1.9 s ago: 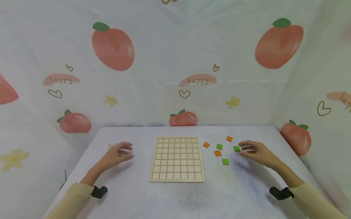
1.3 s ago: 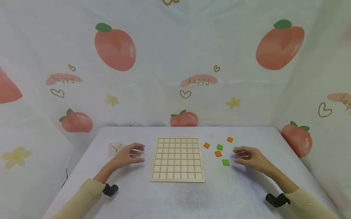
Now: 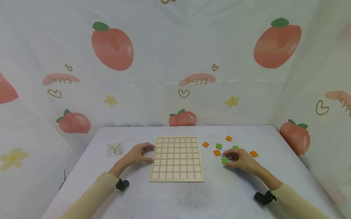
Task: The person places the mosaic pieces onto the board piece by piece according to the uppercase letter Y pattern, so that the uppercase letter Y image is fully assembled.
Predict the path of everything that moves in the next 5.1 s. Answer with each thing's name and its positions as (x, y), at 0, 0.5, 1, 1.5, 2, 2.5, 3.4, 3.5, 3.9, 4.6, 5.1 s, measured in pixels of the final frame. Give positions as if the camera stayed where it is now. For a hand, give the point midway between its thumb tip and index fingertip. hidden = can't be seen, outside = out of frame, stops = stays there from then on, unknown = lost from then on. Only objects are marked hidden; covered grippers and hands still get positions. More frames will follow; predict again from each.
green square mosaic tile: (225, 161) (224, 161) (224, 160) (222, 158) (215, 160) (206, 161) (189, 164) (188, 164) (181, 165) (177, 167) (177, 167)
right hand: (223, 162) (223, 163) (223, 163) (221, 160) (214, 164) (204, 164) (187, 166) (185, 166) (178, 168) (173, 170) (173, 170)

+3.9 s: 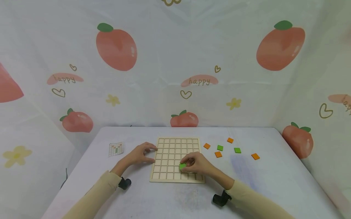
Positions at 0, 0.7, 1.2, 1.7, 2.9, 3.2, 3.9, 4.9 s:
right hand: (179, 169) (174, 171) (174, 171) (174, 171) (204, 162) (214, 160) (224, 151) (220, 150)

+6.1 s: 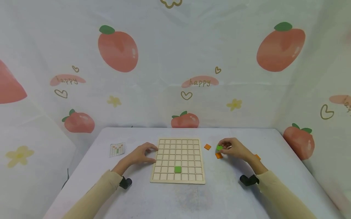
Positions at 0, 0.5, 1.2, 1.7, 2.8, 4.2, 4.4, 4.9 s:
green square mosaic tile: (219, 148) (212, 151) (196, 156) (187, 159) (179, 162) stops
right hand: (218, 150) (211, 153) (195, 159) (185, 160) (176, 165) (203, 157) (211, 157) (226, 155)

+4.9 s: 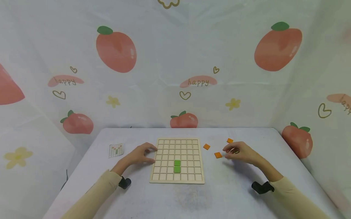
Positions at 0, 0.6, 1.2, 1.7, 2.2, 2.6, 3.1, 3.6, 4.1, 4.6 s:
green square mosaic tile: (237, 151) (237, 151) (237, 151) (237, 151) (235, 151) (233, 148) (225, 152) (216, 151) (202, 153) (192, 154)
right hand: (225, 155) (235, 152) (235, 153) (235, 153) (234, 153) (232, 151) (224, 154) (214, 154) (201, 155) (190, 156)

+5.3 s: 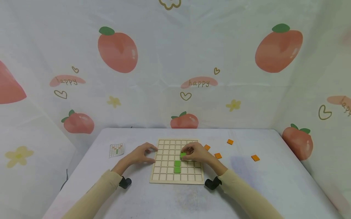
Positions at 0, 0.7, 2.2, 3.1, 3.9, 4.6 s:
right hand: (180, 157) (175, 158) (177, 157) (203, 155) (217, 156) (216, 158)

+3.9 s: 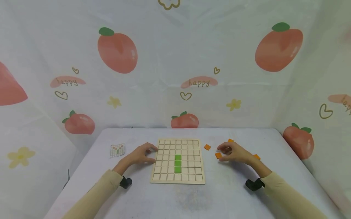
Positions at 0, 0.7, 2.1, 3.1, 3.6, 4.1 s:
orange square mosaic tile: (218, 156) (219, 156) (218, 152) (206, 147) (193, 148) (183, 147)
right hand: (217, 156) (217, 158) (218, 154) (204, 150) (191, 150) (181, 150)

